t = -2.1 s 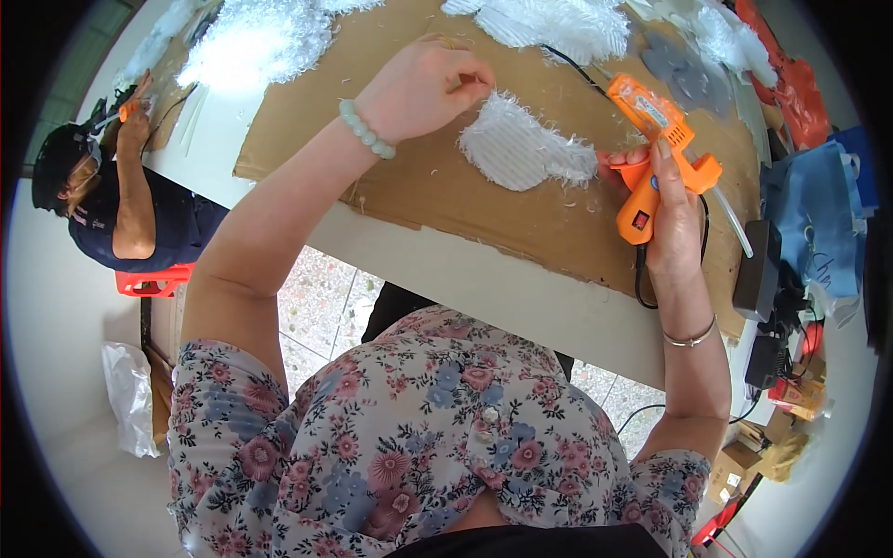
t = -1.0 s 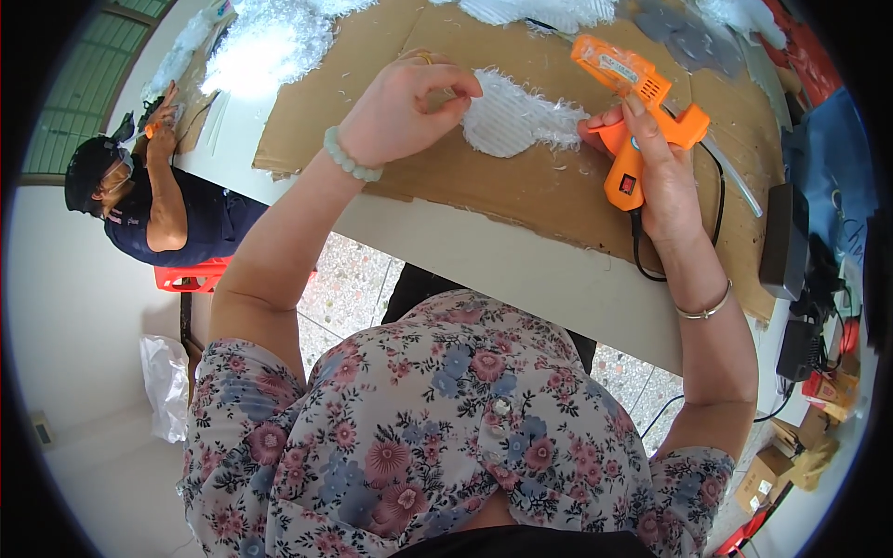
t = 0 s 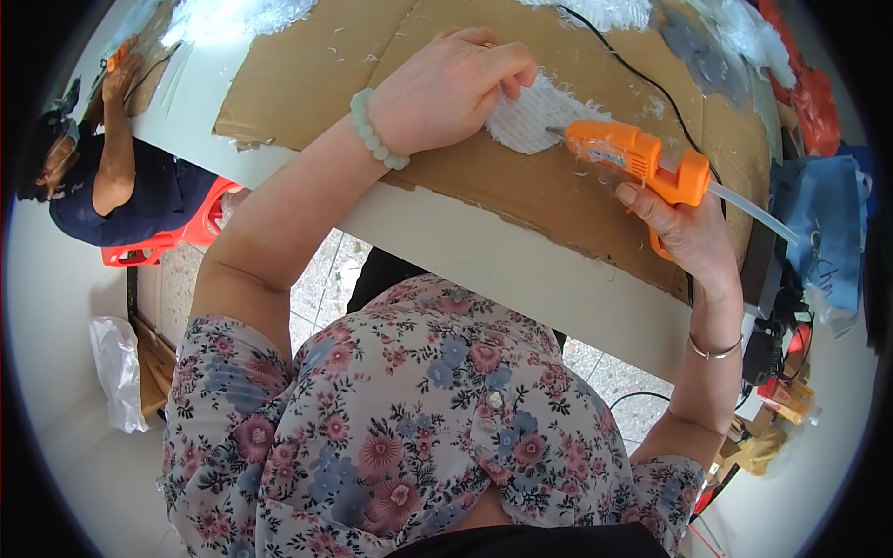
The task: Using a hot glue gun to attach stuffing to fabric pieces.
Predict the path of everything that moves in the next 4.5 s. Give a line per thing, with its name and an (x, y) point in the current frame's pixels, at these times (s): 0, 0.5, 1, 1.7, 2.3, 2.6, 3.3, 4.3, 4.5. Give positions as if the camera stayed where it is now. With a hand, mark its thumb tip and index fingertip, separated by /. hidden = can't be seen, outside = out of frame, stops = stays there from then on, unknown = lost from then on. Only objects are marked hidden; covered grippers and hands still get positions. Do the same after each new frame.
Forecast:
orange hot glue gun: (645, 162) (618, 167) (595, 154) (610, 168) (649, 170) (661, 159) (706, 84) (658, 56) (641, 48)
white furry fabric piece: (539, 117) (518, 119) (521, 110) (533, 120) (547, 119) (562, 114) (623, 114) (576, 90) (553, 85)
left hand: (490, 77)/(515, 81) (471, 80)/(495, 83) (478, 76)/(500, 78) (486, 77)/(511, 79) (493, 76)/(521, 75) (516, 74)/(541, 74) (579, 152)/(594, 141) (556, 91)/(553, 67) (542, 73)/(536, 39)
right hand: (619, 193)/(626, 168) (591, 202)/(606, 186) (572, 187)/(584, 168) (590, 202)/(597, 185) (630, 200)/(635, 184) (642, 186)/(650, 174) (695, 83)/(671, 69) (640, 59)/(620, 53) (623, 53)/(602, 48)

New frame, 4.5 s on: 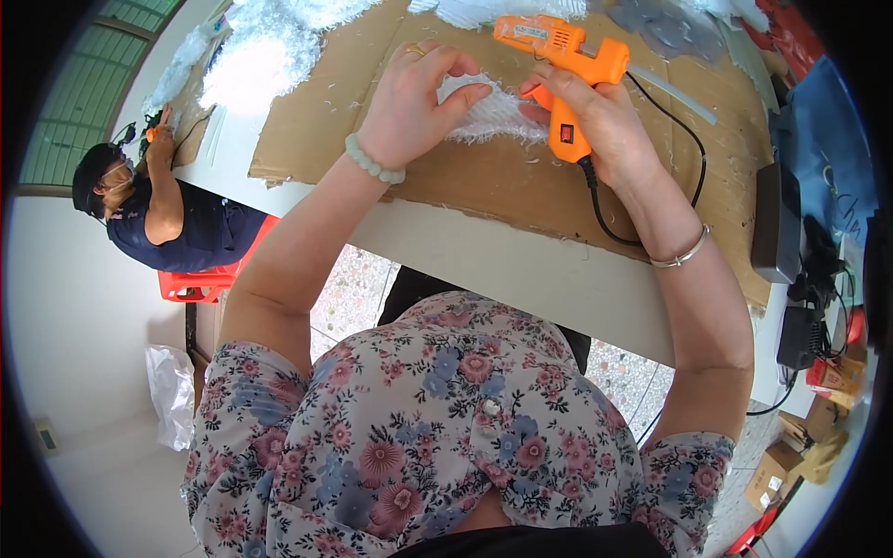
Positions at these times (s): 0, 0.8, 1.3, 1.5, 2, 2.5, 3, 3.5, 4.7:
orange hot glue gun: (567, 59) (544, 64) (529, 72) (531, 70) (533, 68) (536, 62) (543, 53) (540, 54) (550, 54)
white furry fabric piece: (491, 112) (462, 113) (446, 123) (450, 120) (451, 115) (449, 109) (452, 100) (450, 106) (457, 105)
left hand: (482, 102)/(470, 72) (433, 139)/(419, 96) (391, 114)/(377, 108) (414, 138)/(406, 135) (403, 108)/(398, 104) (392, 49)/(388, 31) (361, 26)/outside (402, 84)/(411, 67) (395, 57)/(417, 33)
right hand: (547, 68)/(532, 66) (526, 72)/(515, 72) (513, 81)/(501, 81) (514, 80)/(502, 82) (513, 79)/(503, 79) (514, 75)/(504, 75) (524, 69)/(513, 66) (520, 72)/(509, 69) (526, 69)/(515, 66)

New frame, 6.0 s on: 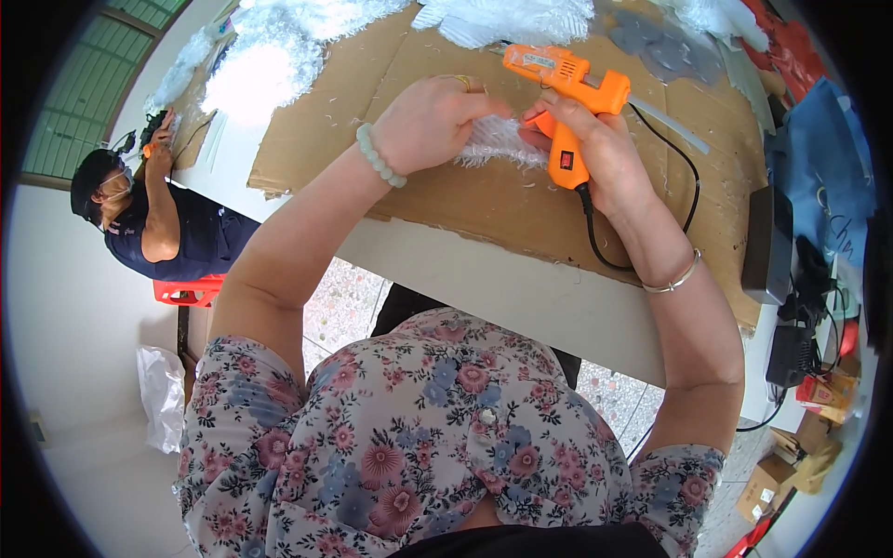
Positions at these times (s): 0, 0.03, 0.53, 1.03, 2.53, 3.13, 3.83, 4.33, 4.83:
orange hot glue gun: (569, 86) (570, 86) (600, 72) (580, 78) (530, 90) (534, 74) (393, 43) (407, 29) (540, 17)
white furry fabric piece: (497, 141) (497, 141) (503, 144) (506, 153) (445, 144) (391, 139) hidden hidden hidden
left hand: (468, 114)/(494, 116) (468, 114)/(493, 117) (462, 131)/(483, 130) (466, 143)/(495, 140) (412, 122)/(412, 84) (358, 121)/(361, 71) (128, 93)/(128, 92) (145, 81)/(146, 83) outside
right hand: (552, 95)/(538, 96) (554, 95)/(539, 95) (584, 74)/(564, 64) (563, 89)/(547, 83) (509, 87)/(504, 89) (519, 67)/(508, 70) (386, 38)/(384, 51) (399, 27)/(398, 36) (520, 13)/(513, 19)

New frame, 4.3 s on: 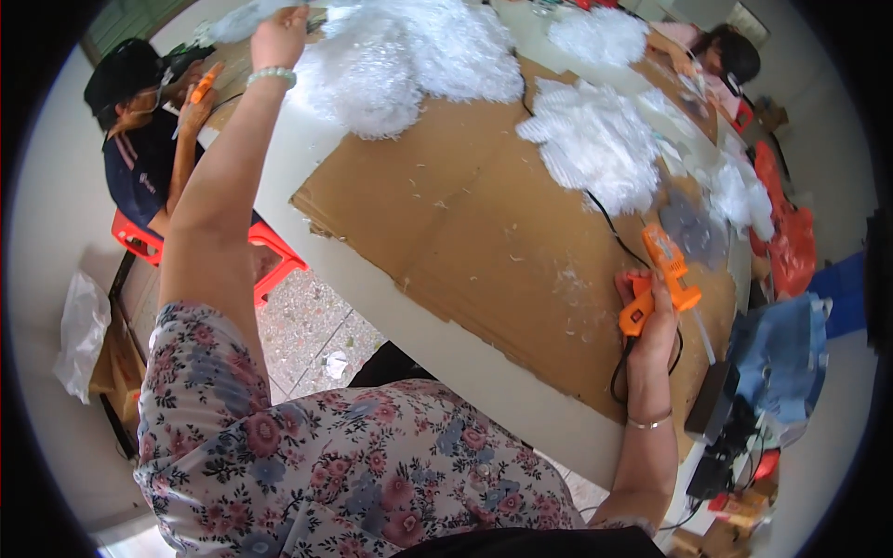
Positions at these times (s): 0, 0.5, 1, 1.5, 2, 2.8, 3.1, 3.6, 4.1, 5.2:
orange hot glue gun: (663, 279) (711, 311) (734, 308) (734, 334) (742, 366) (695, 376) (708, 387) (688, 364) (712, 405) (686, 368)
white furry fabric piece: hidden hidden hidden (721, 202) (702, 322) (639, 377) (627, 382) (627, 371) (632, 393) (609, 344)
left hand: (304, 9)/(297, 11) (656, 157)/(678, 154) (686, 168)/(686, 165) (745, 189)/(742, 186) (741, 314)/(742, 309) (611, 396)/(630, 403) (615, 363)/(620, 349) (623, 365)/(624, 360) (644, 383)/(654, 376) (627, 378)/(640, 372)
right hand: (662, 275)/(649, 270) (708, 307)/(698, 299) (731, 302)/(723, 298) (732, 328)/(724, 322) (742, 364)/(738, 348) (693, 380)/(684, 366) (703, 390)/(696, 373) (685, 368)/(678, 352) (711, 409)/(700, 394) (688, 372)/(676, 359)

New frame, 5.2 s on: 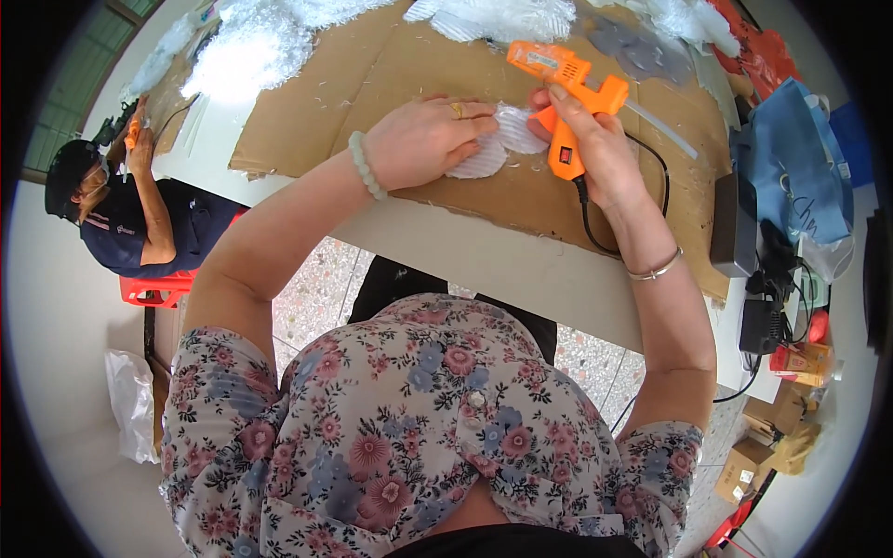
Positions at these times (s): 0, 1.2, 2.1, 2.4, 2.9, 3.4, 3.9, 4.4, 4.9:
orange hot glue gun: (569, 89) (736, 120) (730, 94) (738, 103) (732, 109) (690, 98) (680, 101) (686, 115) (683, 123)
translucent grey plastic cutout: hidden hidden hidden (671, 13) outside (630, 6) (558, 54) (464, 133) (476, 144)
left hand: (477, 143)/(496, 127) (672, 11)/(667, 5) (664, 20)/outside (671, 12)/(662, 0) outside outside (511, 129)/(522, 122) (443, 123)/(446, 89) (448, 158)/(470, 111)
right hand: (568, 89)/(547, 87) (726, 102)/(724, 98) (721, 83)/(713, 82) (727, 91)/(721, 90) (723, 96)/(715, 93) (672, 87)/(667, 83) (665, 88)/(659, 84) (674, 103)/(667, 95) (673, 111)/(665, 103)

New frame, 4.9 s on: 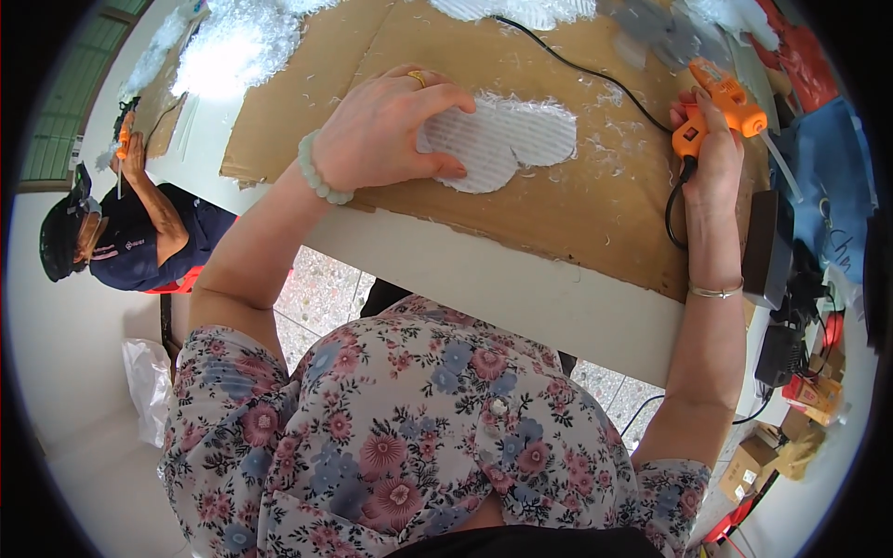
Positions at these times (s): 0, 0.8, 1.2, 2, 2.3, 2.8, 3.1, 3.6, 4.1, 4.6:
orange hot glue gun: (716, 109) (726, 107) (730, 110) (591, 88) (586, 87) (583, 91) (619, 87) (696, 80) (632, 156) (612, 142)
white furry fabric piece: (495, 139) (495, 139) (495, 139) (495, 139) (495, 139) (495, 139) (509, 129) (531, 130) (526, 128) (523, 127)
translucent grey plastic cutout: (474, 142) (493, 136) (481, 134) (455, 142) hidden hidden hidden hidden hidden hidden
left hand: (446, 160)/(463, 107) (470, 161)/(489, 103) (462, 164)/(483, 100) (438, 167)/(462, 95) (423, 110)/(428, 70) (419, 68)/(426, 56) (475, 178)/(476, 154) (489, 186)/(492, 155) (463, 180)/(456, 153) (461, 189)/(454, 161)
right hand: (704, 95)/(695, 86) (711, 95)/(703, 87) (712, 91)/(704, 80) (571, 108)/(548, 91) (564, 110)/(542, 94) (562, 111)/(543, 95) (599, 106)/(575, 88) (689, 101)/(657, 70) (618, 192)/(621, 167) (594, 168)/(602, 154)

